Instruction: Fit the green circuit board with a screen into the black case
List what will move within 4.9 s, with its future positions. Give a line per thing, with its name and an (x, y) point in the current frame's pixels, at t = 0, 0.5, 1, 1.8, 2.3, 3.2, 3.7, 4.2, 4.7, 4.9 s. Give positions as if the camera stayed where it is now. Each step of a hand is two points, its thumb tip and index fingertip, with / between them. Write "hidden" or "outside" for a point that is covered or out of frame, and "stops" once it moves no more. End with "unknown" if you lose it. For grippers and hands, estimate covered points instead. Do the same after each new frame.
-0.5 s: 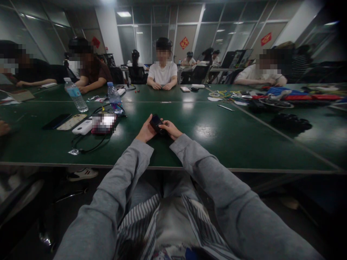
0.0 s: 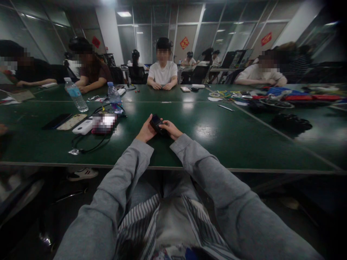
black plastic case: (157, 124) (157, 124) (157, 124) (156, 124) (157, 123) (158, 122) (168, 114) (169, 120) stops
right hand: (158, 125)/(163, 123) (158, 125)/(163, 123) (158, 126)/(164, 125) (154, 130)/(159, 121) (157, 127)/(160, 119) (158, 125)/(163, 120) (167, 117)/(173, 112) (168, 121)/(173, 118) stops

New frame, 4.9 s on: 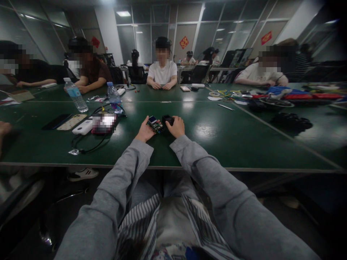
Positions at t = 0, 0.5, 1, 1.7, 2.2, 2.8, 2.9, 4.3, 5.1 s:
black plastic case: (169, 122) (170, 119) (157, 120) (156, 124) (157, 125) (161, 120) (161, 120) (157, 124) (166, 112)
left hand: (149, 116)/(157, 119) (147, 116)/(157, 118) (147, 116)/(156, 119) (152, 116)/(157, 119) (153, 116)/(160, 118) (161, 122)/(159, 119) (161, 122)/(159, 119) (150, 115)/(158, 120) (149, 114)/(157, 119)
right hand: (167, 122)/(173, 117) (169, 122)/(173, 115) (159, 123)/(160, 116) (157, 123)/(161, 121) (158, 125)/(162, 121) (163, 120)/(169, 119) (163, 120)/(169, 119) (158, 124)/(161, 121) (164, 119)/(170, 110)

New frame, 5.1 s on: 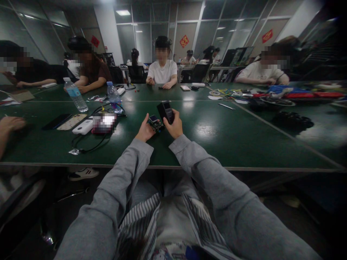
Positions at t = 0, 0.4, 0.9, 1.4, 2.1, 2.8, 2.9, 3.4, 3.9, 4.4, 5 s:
black plastic case: (166, 112) (169, 117) (168, 119) (167, 120) (167, 121) (172, 113) (170, 112) (156, 122) (155, 123) (156, 123) (159, 120)
left hand: (149, 113)/(157, 118) (149, 114)/(157, 118) (150, 114)/(157, 117) (147, 114)/(155, 116) (145, 115)/(154, 116) (144, 115)/(154, 116) (144, 115)/(155, 117) (146, 114)/(156, 118) (150, 114)/(155, 115) (151, 114)/(158, 116) (157, 116)/(159, 118)
right hand: (164, 119)/(170, 109) (168, 121)/(173, 113) (167, 123)/(171, 116) (167, 123)/(172, 117) (166, 124)/(171, 116) (172, 118)/(176, 111) (170, 116)/(175, 109) (156, 128)/(158, 118) (153, 132)/(155, 119) (158, 122)/(162, 120) (161, 121)/(166, 119)

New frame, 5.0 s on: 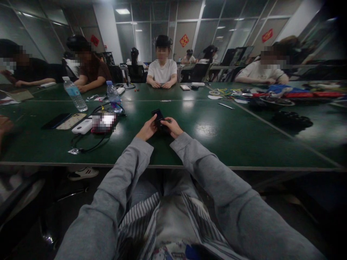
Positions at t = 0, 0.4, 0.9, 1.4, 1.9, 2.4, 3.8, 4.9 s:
left hand: (157, 115)/(159, 117) (160, 120)/(158, 116) (161, 121)/(158, 116) (152, 113)/(161, 117) (151, 113)/(160, 117) (150, 113)/(158, 116) (148, 118)/(154, 119) (149, 121)/(152, 119)
right hand: (161, 121)/(166, 119) (163, 119)/(168, 118) (163, 119)/(170, 120) (159, 123)/(165, 122) (157, 124)/(162, 122) (155, 130)/(158, 120) (157, 127)/(160, 120) (157, 127)/(160, 119)

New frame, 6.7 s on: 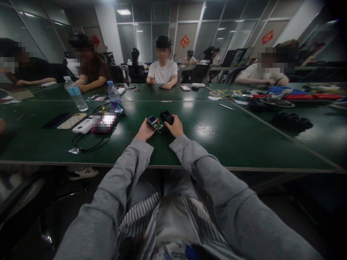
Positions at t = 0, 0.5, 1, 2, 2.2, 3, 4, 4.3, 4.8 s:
black plastic case: (167, 118) (167, 119) (167, 119) (167, 117) (164, 116) (156, 122) (156, 122) (156, 123) (160, 117)
left hand: (147, 118)/(155, 117) (146, 114)/(155, 117) (151, 114)/(155, 118) (150, 113)/(155, 117) (150, 114)/(156, 117) (146, 114)/(156, 117) (153, 116)/(157, 115) (153, 115)/(158, 115) (161, 119)/(157, 117)
right hand: (166, 122)/(170, 116) (166, 122)/(171, 116) (165, 123)/(171, 117) (165, 120)/(171, 114) (163, 120)/(168, 113) (156, 127)/(160, 119) (159, 122)/(160, 121) (158, 123)/(160, 121) (163, 118)/(166, 118)

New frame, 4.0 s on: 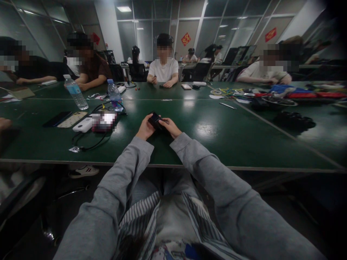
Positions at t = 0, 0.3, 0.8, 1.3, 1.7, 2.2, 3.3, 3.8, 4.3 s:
black plastic case: (156, 121) (156, 122) (160, 116) stops
left hand: (153, 115)/(157, 114) (153, 114)/(159, 114) (161, 118)/(158, 116) stops

